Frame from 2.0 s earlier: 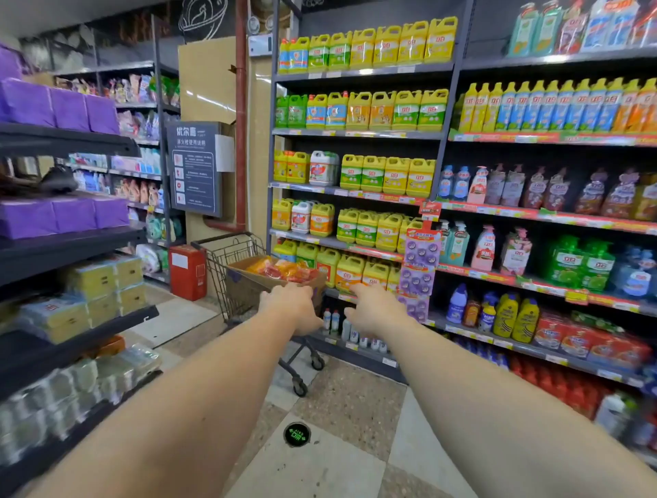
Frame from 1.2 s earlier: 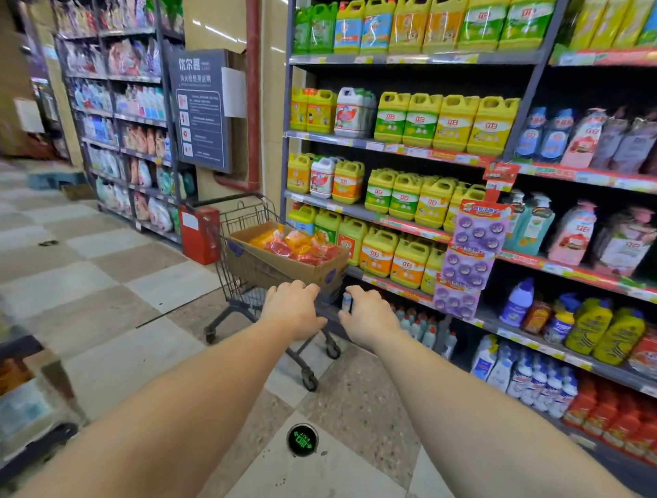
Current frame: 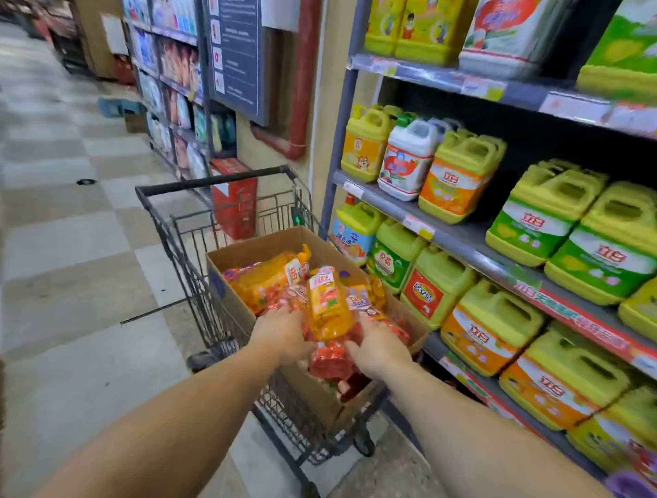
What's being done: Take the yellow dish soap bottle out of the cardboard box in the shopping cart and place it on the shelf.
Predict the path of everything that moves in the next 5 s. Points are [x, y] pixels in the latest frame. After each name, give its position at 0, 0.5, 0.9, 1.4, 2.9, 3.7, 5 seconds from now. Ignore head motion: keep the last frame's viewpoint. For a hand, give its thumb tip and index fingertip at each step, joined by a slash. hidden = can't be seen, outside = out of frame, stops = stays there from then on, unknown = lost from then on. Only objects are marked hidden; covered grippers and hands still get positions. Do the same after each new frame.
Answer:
yellow dish soap pump bottle: [327, 303] [329, 305] [329, 307] [333, 285] hidden hidden hidden
left hand: [322, 343]/[302, 323] [322, 327]/[305, 294] [321, 327]/[309, 295] [317, 316]/[315, 279] unknown
right hand: [344, 338]/[357, 319] [317, 286]/[342, 285] [314, 288]/[332, 292] [327, 277]/[334, 276] unknown

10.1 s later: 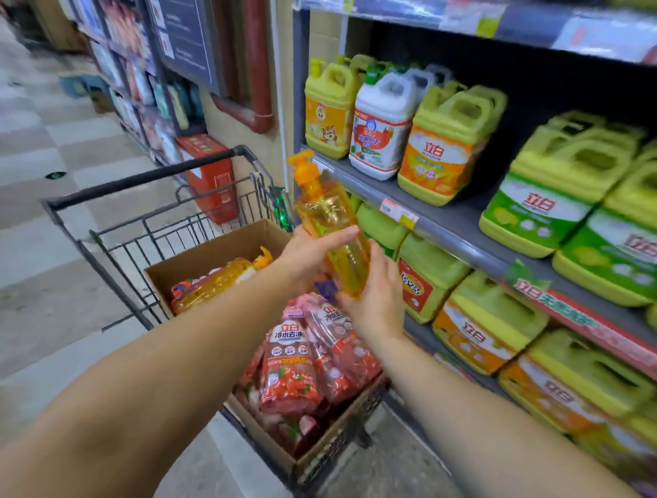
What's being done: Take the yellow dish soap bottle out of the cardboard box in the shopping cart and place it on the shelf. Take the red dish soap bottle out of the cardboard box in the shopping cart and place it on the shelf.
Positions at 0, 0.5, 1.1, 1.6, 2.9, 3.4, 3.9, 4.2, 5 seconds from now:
yellow dish soap pump bottle: [334, 228] outside hidden hidden hidden hidden hidden hidden hidden
left hand: [358, 233]/[347, 228] outside unknown
right hand: [337, 288]/[372, 239] outside unknown

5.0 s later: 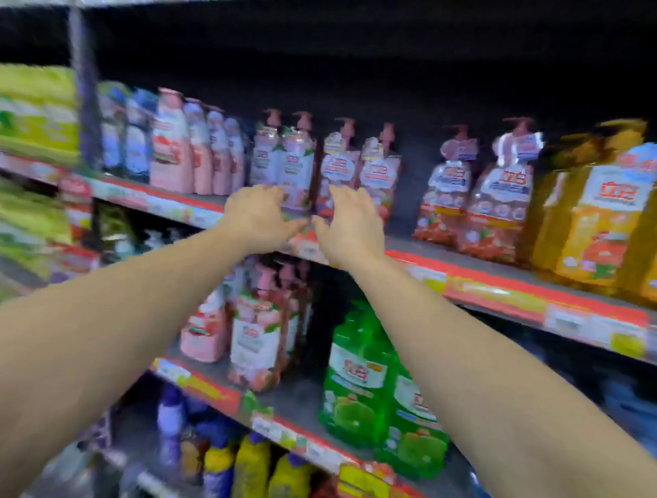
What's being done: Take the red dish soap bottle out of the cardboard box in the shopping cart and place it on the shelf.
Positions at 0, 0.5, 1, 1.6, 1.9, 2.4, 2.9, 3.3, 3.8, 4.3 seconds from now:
left hand: [307, 221]/[282, 206] outside outside outside outside outside outside outside outside outside
right hand: [316, 215]/[332, 189] outside outside outside outside outside outside outside outside outside

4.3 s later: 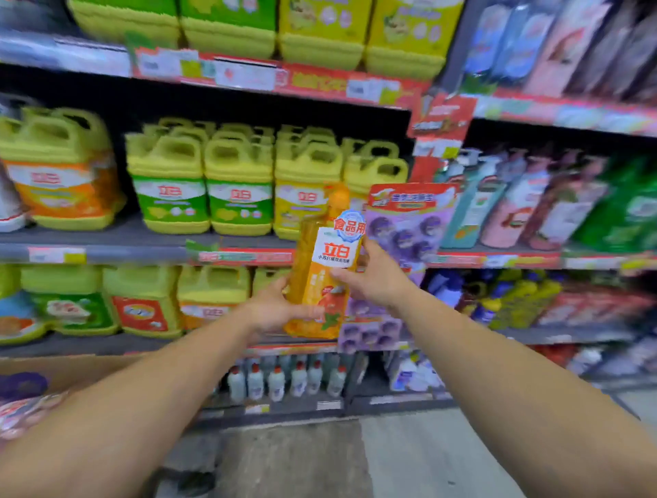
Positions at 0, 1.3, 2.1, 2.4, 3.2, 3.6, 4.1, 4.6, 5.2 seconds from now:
yellow dish soap pump bottle: [325, 270] outside outside outside outside stops
left hand: [325, 313]/[311, 286] outside outside outside outside outside [633, 192]/[612, 179] [428, 334]/[386, 365] [179, 415]/[106, 468]
right hand: [334, 277]/[344, 243] outside outside outside outside outside [644, 186]/[612, 167] [435, 335]/[397, 309] [188, 387]/[150, 364]

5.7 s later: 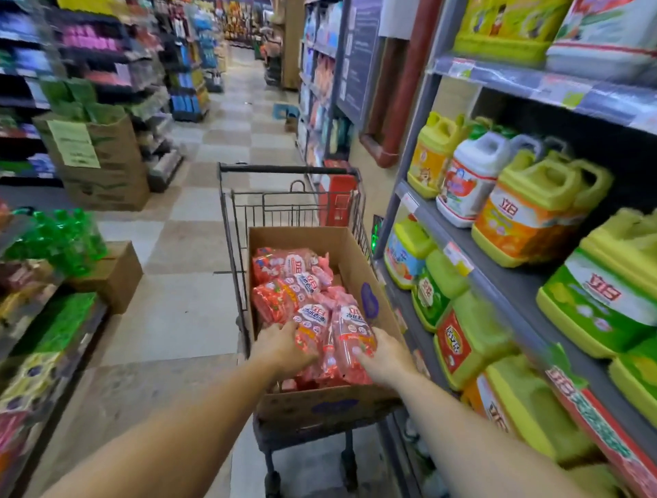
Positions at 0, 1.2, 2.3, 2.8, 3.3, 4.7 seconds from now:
left hand: [325, 349]/[296, 319] [366, 353]/[336, 345] unknown
right hand: [355, 346]/[369, 328] [344, 319]/[349, 321] unknown

